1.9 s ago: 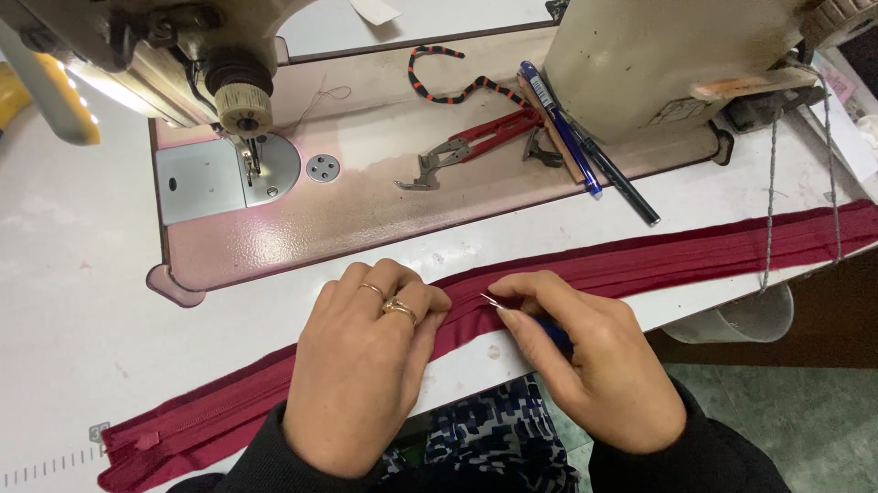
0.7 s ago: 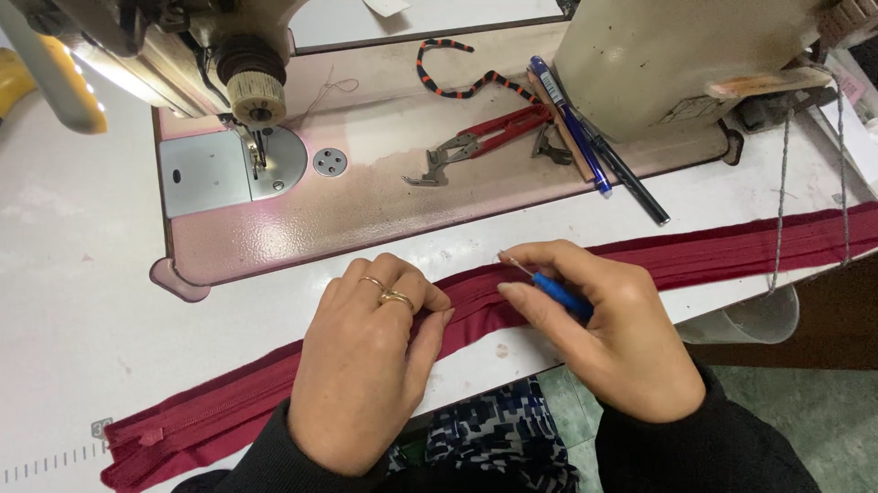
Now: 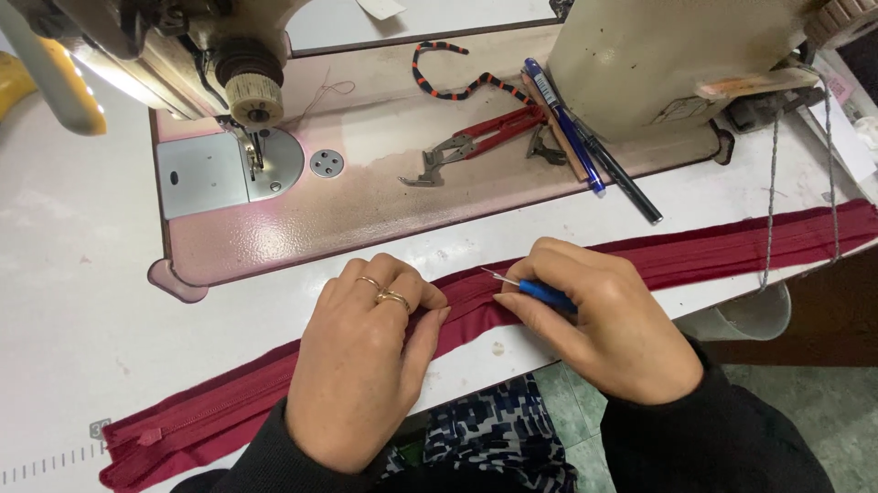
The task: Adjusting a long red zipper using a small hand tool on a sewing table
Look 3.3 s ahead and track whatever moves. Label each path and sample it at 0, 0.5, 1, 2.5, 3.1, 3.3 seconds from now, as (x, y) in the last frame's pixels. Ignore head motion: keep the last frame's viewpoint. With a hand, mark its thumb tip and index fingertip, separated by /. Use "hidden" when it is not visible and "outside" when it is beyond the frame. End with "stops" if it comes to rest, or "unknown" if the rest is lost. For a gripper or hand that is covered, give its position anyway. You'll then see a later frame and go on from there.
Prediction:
long red zipper: (472, 304) (472, 304) (469, 304) (467, 310) (460, 317) (466, 313)
blue seam ripper: (539, 290) (543, 274) (578, 256) (541, 290) (500, 290) (672, 249)
right hand: (503, 296)/(514, 294) (497, 287)/(499, 265) (539, 258)/(544, 261) (498, 299)/(506, 297) (493, 290)/(492, 294) (626, 250)/(633, 244)

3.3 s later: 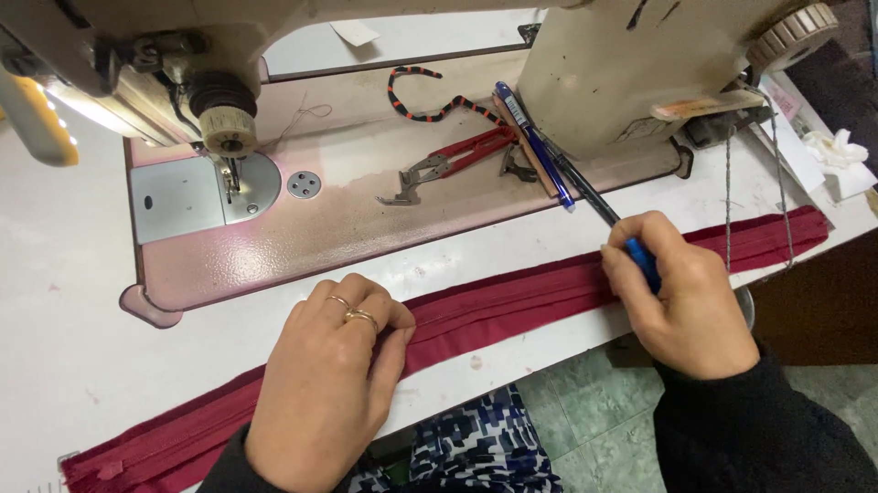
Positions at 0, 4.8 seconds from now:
blue seam ripper: (638, 255) (845, 290)
right hand: (596, 258)/(602, 251) (795, 270)/(793, 263)

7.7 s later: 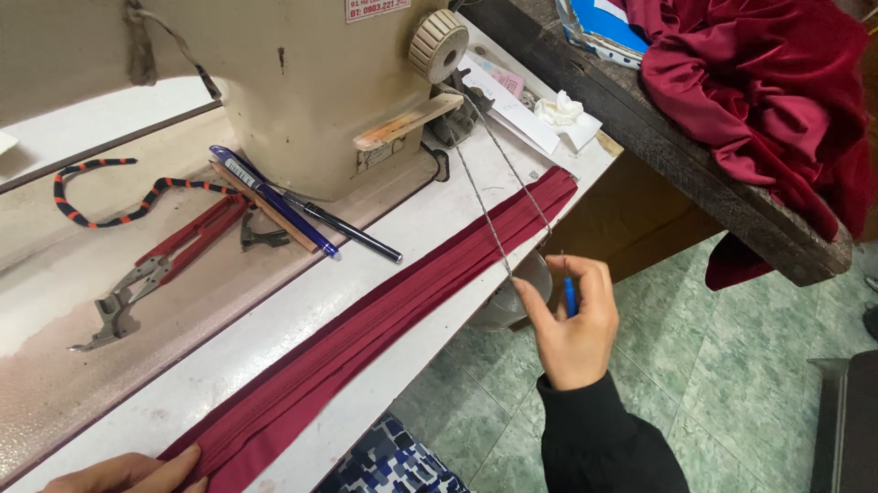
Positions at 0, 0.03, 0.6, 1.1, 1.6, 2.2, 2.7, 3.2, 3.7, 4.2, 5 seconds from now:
long red zipper: hidden hidden (243, 439) (241, 441) (203, 468) (219, 487) (223, 464) (210, 479) (223, 478) (218, 483) (216, 485)
blue seam ripper: (569, 292) (566, 295) (561, 294) (583, 246) (406, 356) (310, 439) (297, 449) (284, 460) (294, 458) (299, 464) (291, 466)
right hand: (520, 280)/(553, 265) (517, 283)/(549, 270) (515, 289)/(544, 283) (558, 237)/(565, 242) (361, 357)/(355, 358) (256, 448)/(246, 431) (243, 450)/(217, 434) (241, 471)/(209, 446) (250, 469)/(217, 443) (251, 473)/(221, 441) (246, 476)/(221, 445)

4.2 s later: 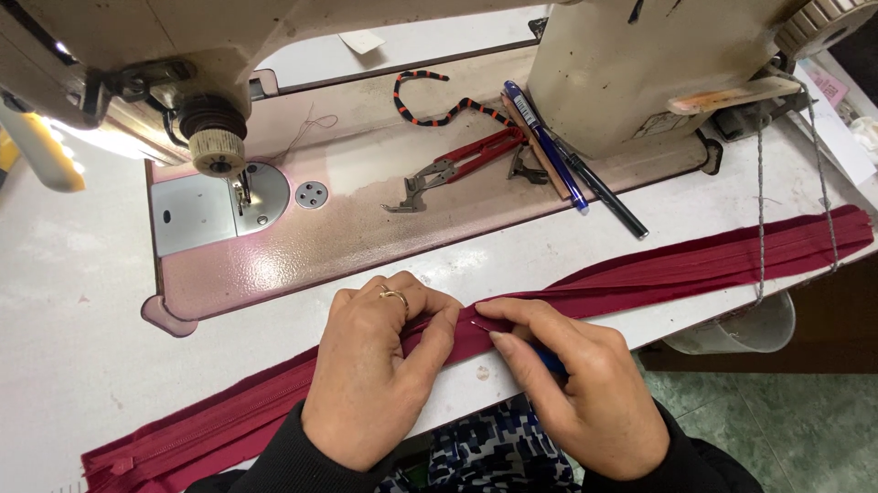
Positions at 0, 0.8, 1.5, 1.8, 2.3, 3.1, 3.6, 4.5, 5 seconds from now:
blue seam ripper: (540, 355) (532, 353) (532, 347) (531, 355) (530, 380) (538, 353) (535, 353) (516, 336) (549, 332)
left hand: (456, 312)/(461, 327) (456, 314)/(462, 326) (445, 304)/(463, 320) (440, 304)/(465, 292) (433, 318)/(468, 300) (449, 337)/(474, 310) (450, 337)/(474, 310) (458, 331)/(462, 293) (444, 321)/(454, 302)
right hand: (500, 341)/(481, 306) (493, 343)/(481, 309) (495, 332)/(484, 303) (489, 344)/(478, 306) (490, 342)/(478, 328) (499, 337)/(485, 310) (496, 338)/(483, 311) (467, 343)/(463, 310) (498, 323)/(504, 323)

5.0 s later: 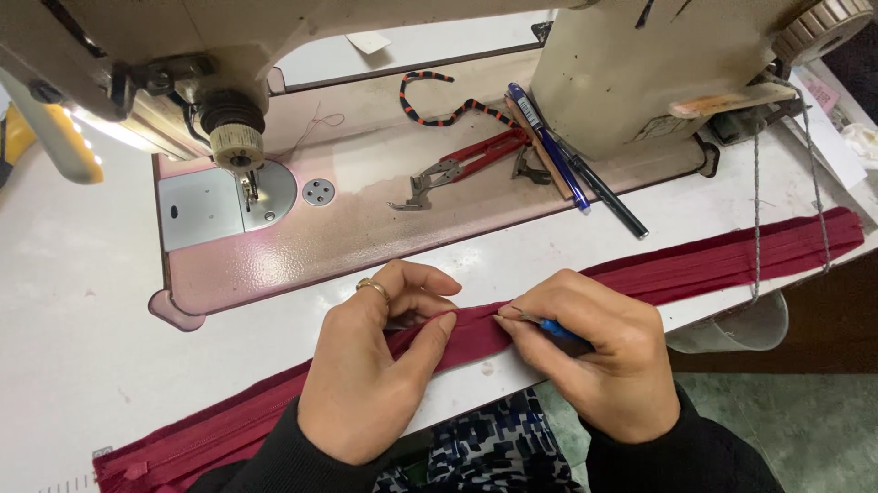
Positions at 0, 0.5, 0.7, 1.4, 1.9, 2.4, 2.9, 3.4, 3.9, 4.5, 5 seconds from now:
long red zipper: (473, 334) (453, 340) (459, 339) (477, 333) (475, 331) (478, 331) (478, 335) (480, 332) (502, 326) stops
blue seam ripper: (551, 327) (603, 293) (670, 285) (546, 358) (538, 357) (543, 329) (548, 313) (687, 290) (580, 328) (563, 306) (580, 338)
left hand: (446, 317)/(456, 298) (414, 322)/(423, 313) (437, 336)/(454, 309) (467, 355)/(469, 341) (460, 349)/(466, 331) (460, 348)/(466, 333) (457, 350)/(465, 338) (463, 343)/(464, 329) (478, 325)/(475, 335) (504, 320)/(488, 314) (491, 300)/(486, 316)
right hand: (501, 318)/(507, 319) (589, 293)/(581, 287) (631, 280)/(639, 281) (511, 352)/(510, 344) (506, 349)/(503, 344) (502, 338)/(500, 303) (514, 310)/(511, 306) (651, 286)/(657, 288) (535, 336)/(533, 307) (533, 306)/(533, 299) (548, 329)/(526, 307)

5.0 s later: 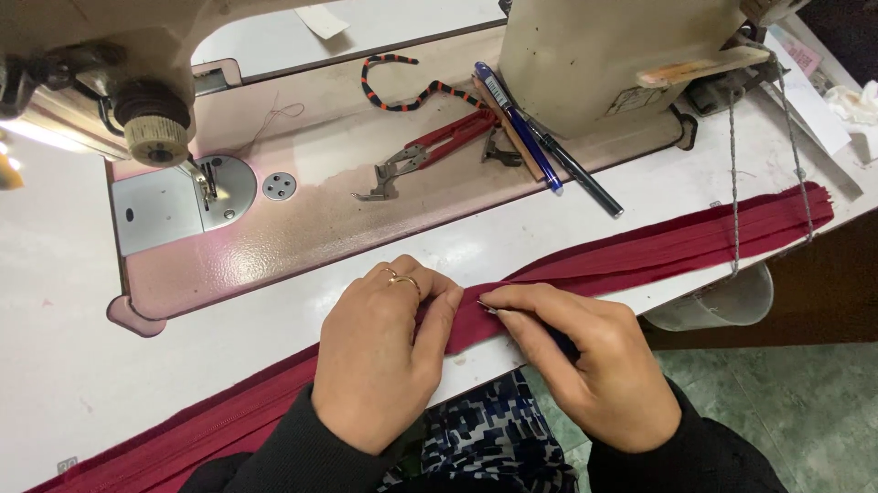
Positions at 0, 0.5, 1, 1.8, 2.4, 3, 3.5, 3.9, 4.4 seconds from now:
blue seam ripper: (542, 327) (546, 331) (526, 315) (538, 312) (536, 302) (568, 298) (548, 337) (545, 335) (521, 309)
left hand: (454, 293)/(452, 309) (451, 293)/(453, 312) (451, 297)/(455, 313) (447, 297)/(448, 312) (437, 299)/(433, 311) (449, 350)/(445, 326) (451, 345)/(461, 314) stops
right hand: (509, 320)/(487, 298) (499, 318)/(484, 297) (480, 317)/(486, 300) (503, 312)/(507, 304) (539, 300)/(530, 296) (545, 301)/(530, 293) (506, 330)/(505, 309) (506, 328)/(506, 309) (488, 316)/(494, 303)

